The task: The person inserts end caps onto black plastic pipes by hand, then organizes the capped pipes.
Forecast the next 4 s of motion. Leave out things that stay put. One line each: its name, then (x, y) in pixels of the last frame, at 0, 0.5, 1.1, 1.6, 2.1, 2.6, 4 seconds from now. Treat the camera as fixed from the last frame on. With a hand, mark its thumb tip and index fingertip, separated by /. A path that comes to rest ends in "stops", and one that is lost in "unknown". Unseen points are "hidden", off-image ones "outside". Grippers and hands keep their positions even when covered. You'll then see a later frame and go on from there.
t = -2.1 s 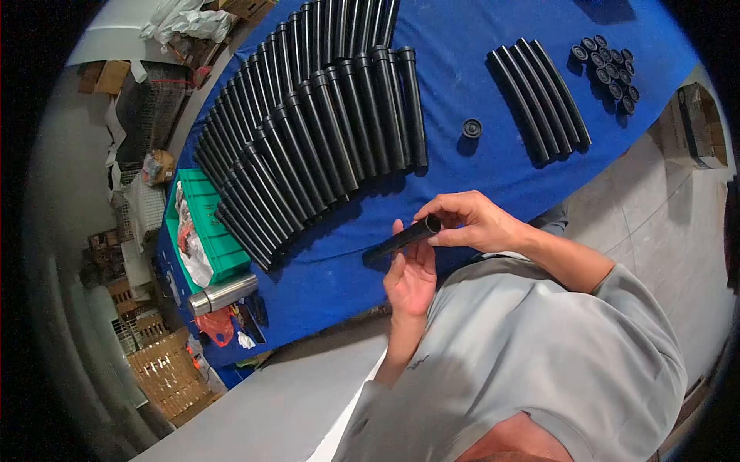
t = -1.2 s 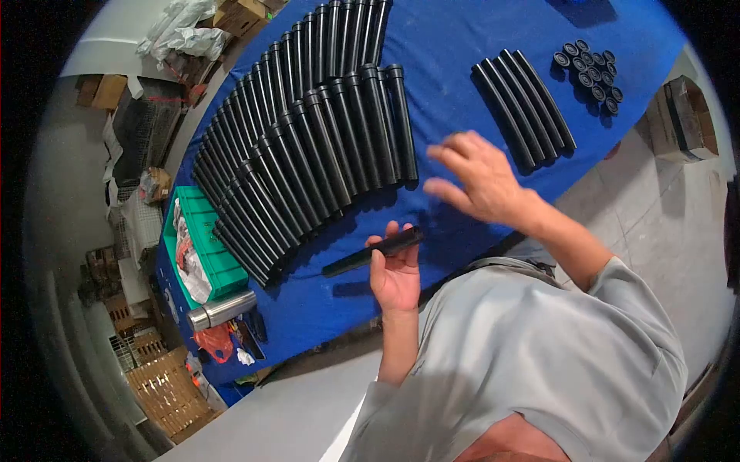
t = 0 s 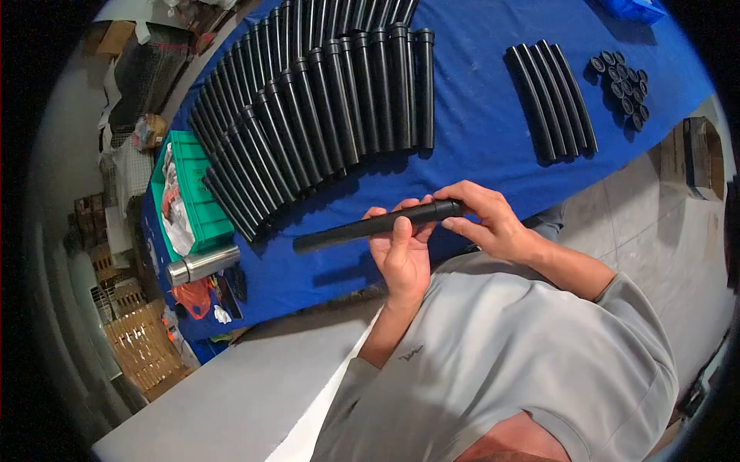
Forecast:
black plastic pipe: (372, 226) (378, 221) (397, 201) (399, 205) (400, 206) (399, 205) (411, 198)
black end cap: (450, 209) (452, 203) (465, 184) (469, 188) (469, 189) (470, 187) (477, 185)
left hand: (402, 222)/(383, 207) (410, 213)/(391, 202) (388, 207)/(384, 193) (395, 209)/(390, 196) (394, 211)/(390, 197) (393, 208)/(389, 195) (384, 210)/(378, 180)
right hand: (449, 223)/(439, 196) (450, 218)/(443, 192) (450, 199)/(448, 183) (456, 205)/(455, 190) (455, 203)/(454, 189) (457, 205)/(454, 186) (461, 203)/(456, 185)

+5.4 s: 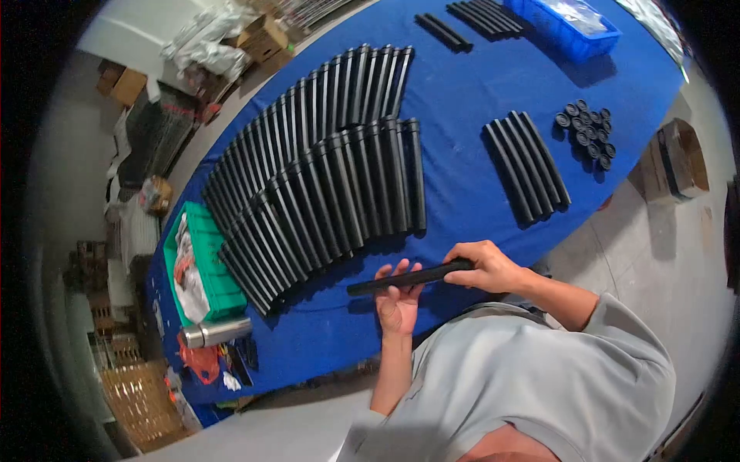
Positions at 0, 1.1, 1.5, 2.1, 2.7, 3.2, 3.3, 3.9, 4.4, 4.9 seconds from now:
black plastic pipe: (407, 278) (401, 277) (418, 277) (461, 208) (425, 76) (411, 86) stops
black end cap: (462, 266) (461, 257) (474, 251) (478, 154) (438, 40) (421, 53) stops
black plastic pipe: (510, 173) (510, 173) (510, 173) (510, 173) (510, 173) (510, 173) (510, 173) (510, 173) (510, 173) (487, 171)
left hand: (393, 287)/(388, 269) (382, 285)/(379, 272) (374, 294)/(370, 290) (438, 266)/(437, 247) (452, 256)/(443, 252) (454, 258)/(446, 254) (454, 258)/(446, 254) (450, 256)/(445, 255) stops
right hand: (453, 284)/(447, 263) (448, 275)/(446, 260) (460, 268)/(457, 253) (455, 230)/(453, 221) (415, 69)/(426, 78) (403, 81)/(418, 90) (401, 83)/(420, 91) (449, 65)/(459, 71) (511, 210)/(520, 172) (504, 227)/(493, 201)

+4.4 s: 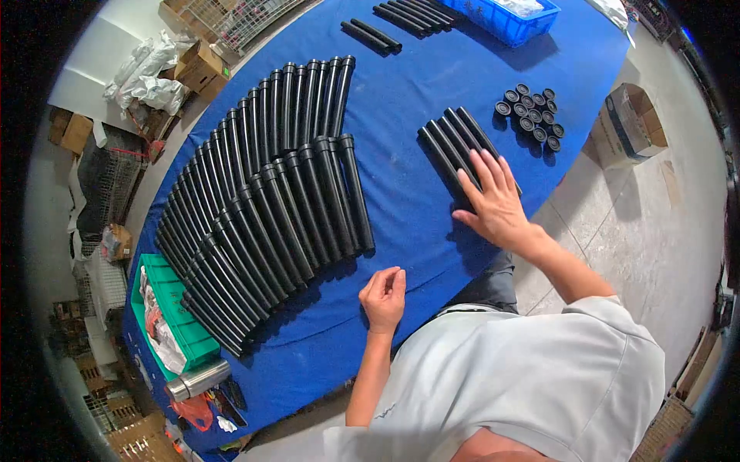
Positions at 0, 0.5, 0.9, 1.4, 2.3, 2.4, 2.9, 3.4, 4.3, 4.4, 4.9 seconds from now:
black plastic pipe: (443, 159) (424, 184) (400, 246) (385, 336) (411, 316) (412, 316) (370, 325) (406, 305) (407, 309) (405, 297) (368, 317)
left hand: (401, 271)/(396, 270) (400, 273)/(397, 273) (385, 277)/(381, 273) (398, 315)/(389, 302) (389, 342)/(388, 323) (391, 342)/(389, 324) (334, 330)/(340, 311) (391, 315)/(374, 305) (382, 327)/(377, 311) (377, 316)/(372, 302) (368, 317)/(365, 292)
right hand: (458, 214)/(462, 173) (455, 231)/(438, 208) (451, 276)/(436, 234) (428, 316)/(411, 302) (420, 324)/(397, 311) (421, 323)/(401, 311) (410, 338)/(385, 307) (406, 311)/(399, 295) (406, 322)/(403, 297) (401, 303)/(399, 287) (409, 277)/(415, 261)

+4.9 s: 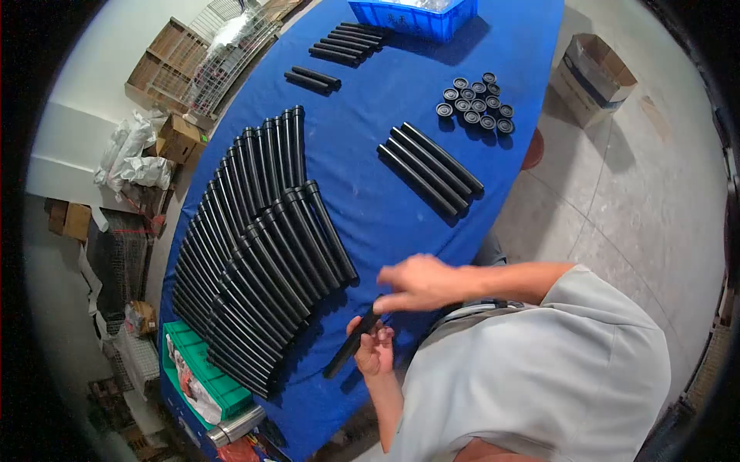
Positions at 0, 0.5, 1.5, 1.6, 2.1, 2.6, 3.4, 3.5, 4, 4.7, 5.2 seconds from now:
black plastic pipe: (353, 341) (348, 336) (348, 338) (347, 338) (352, 351) (350, 354) (333, 352) (335, 353) (335, 358) (341, 345) (347, 333)
black end cap: (444, 110) (444, 110) (444, 110) (444, 110) (444, 110) (444, 110) (393, 296) (389, 306) (393, 315) (399, 300) (399, 284)
left hand: (361, 340)/(356, 319) (356, 340)/(351, 320) (354, 339)/(348, 321) (351, 339)/(346, 321) (346, 362)/(349, 347) (354, 361)/(347, 340) (341, 347)/(336, 335) (343, 346)/(337, 336) (348, 347)/(342, 338) (353, 336)/(347, 324) (344, 341)/(335, 333)
right hand: (382, 298)/(387, 282) (448, 111)/(443, 105) (377, 225)/(373, 162) (374, 238)/(364, 172) (381, 345)/(351, 329) (378, 351)/(366, 335) (388, 317)/(374, 301) (380, 327)/(367, 310) (382, 333)/(367, 319) (381, 323)/(372, 309) (376, 313)/(372, 300)

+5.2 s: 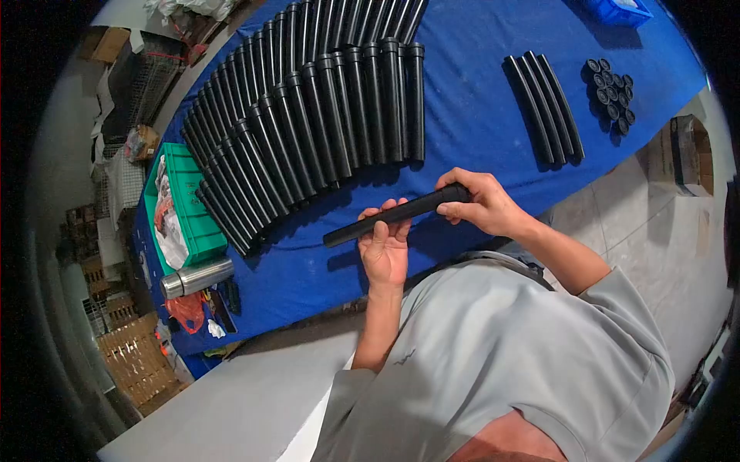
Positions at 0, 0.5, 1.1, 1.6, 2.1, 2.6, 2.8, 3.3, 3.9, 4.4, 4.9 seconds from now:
black end cap: (457, 194) (458, 198) (455, 198) (456, 202) (456, 206) (456, 209) stops
right hand: (440, 211)/(439, 194) (445, 215)/(442, 195) (445, 212)/(440, 193) (443, 215)/(441, 198) (444, 221)/(443, 207) (445, 225)/(447, 205) (443, 223)/(445, 200) (444, 224)/(445, 209) (443, 227)/(443, 210) (438, 225)/(439, 207) (446, 228)/(444, 211)

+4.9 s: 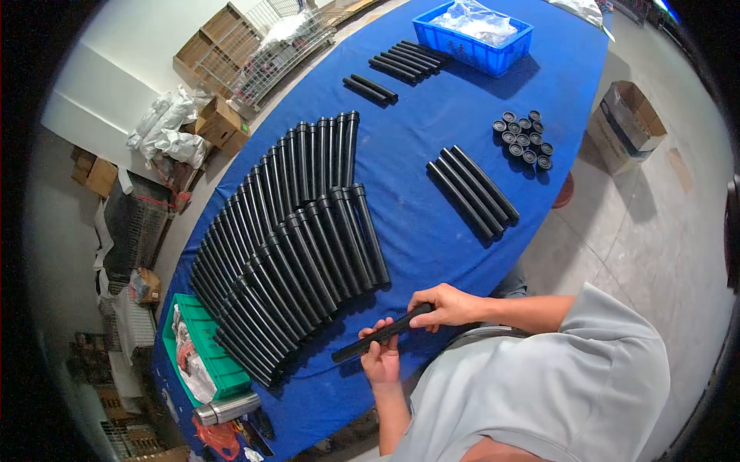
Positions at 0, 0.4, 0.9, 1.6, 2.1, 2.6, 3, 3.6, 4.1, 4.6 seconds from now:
black plastic pipe: (379, 335) (380, 333) (375, 335) (390, 309) (396, 256) (353, 150) (334, 148) (329, 151) stops
black end cap: (423, 310) (422, 310) (415, 312) (424, 265) (391, 197) (356, 101) (338, 111) (330, 117) stops
black plastic pipe: (460, 200) (460, 200) (460, 200) (460, 200) (460, 200) (460, 200) (460, 200) (460, 200) (460, 200) (439, 201)
left hand: (374, 345)/(369, 331) (372, 342)/(367, 329) (373, 343)/(370, 329) (357, 346)/(363, 323) (405, 307)/(392, 282) (426, 300)/(410, 287) (421, 300)/(411, 287) (419, 299)/(412, 289) stops
right hand: (416, 328)/(412, 315) (414, 321)/(409, 306) (415, 326)/(410, 306) (419, 283)/(417, 258) (401, 261)/(403, 261) (354, 145)/(361, 150) (331, 148)/(340, 151) (323, 154)/(346, 158) (439, 162)/(437, 141) (464, 239)/(451, 220)

